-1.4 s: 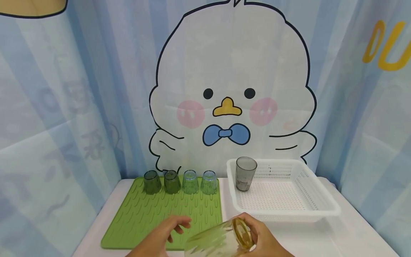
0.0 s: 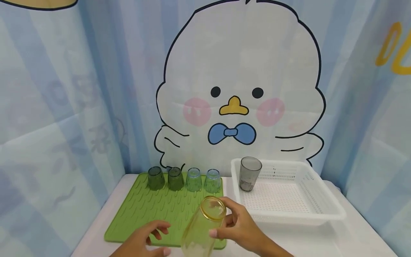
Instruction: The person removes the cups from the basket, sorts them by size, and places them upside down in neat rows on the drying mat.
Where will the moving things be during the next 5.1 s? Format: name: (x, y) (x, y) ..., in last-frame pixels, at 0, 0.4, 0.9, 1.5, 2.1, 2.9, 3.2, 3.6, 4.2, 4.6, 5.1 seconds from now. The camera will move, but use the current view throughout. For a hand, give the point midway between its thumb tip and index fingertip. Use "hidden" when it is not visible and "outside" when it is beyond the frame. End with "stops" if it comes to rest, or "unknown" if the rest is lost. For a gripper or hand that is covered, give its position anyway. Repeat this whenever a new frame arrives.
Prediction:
tall yellow glass: (204, 227) (192, 219) (177, 205) (161, 195) (143, 192) (140, 191) stops
left hand: (171, 232) (141, 226) (120, 229) stops
right hand: (211, 214) (196, 203) (178, 191) (163, 181) (147, 179) (142, 180) (143, 181) (151, 181) (187, 171) (235, 159) (257, 157)

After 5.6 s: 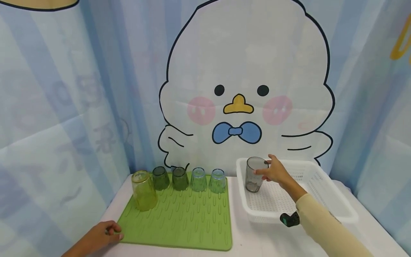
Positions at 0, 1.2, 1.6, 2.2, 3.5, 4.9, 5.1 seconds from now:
tall gray glass: (256, 175) (263, 178) (253, 192) (227, 227) (210, 227) (212, 222) (209, 222)
left hand: (125, 232) (132, 230) (162, 222) (203, 221) (211, 216) (193, 221) (191, 222)
right hand: (261, 162) (265, 168) (257, 184) (232, 218) (209, 241) (230, 217) (229, 214)

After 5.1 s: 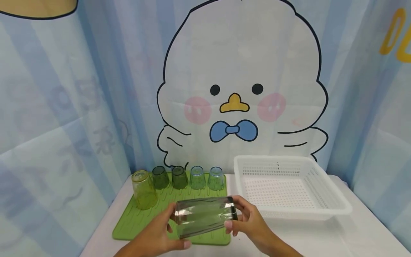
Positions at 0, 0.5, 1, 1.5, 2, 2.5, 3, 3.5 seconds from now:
tall gray glass: (205, 217) (199, 216) (199, 207) (196, 198) (184, 189) (178, 187) (175, 187) hidden
left hand: (189, 218) (185, 220) (163, 224) (137, 224) (132, 226) stops
right hand: (225, 209) (218, 203) (213, 193) (200, 183) (183, 176) (176, 175) (174, 174) unknown

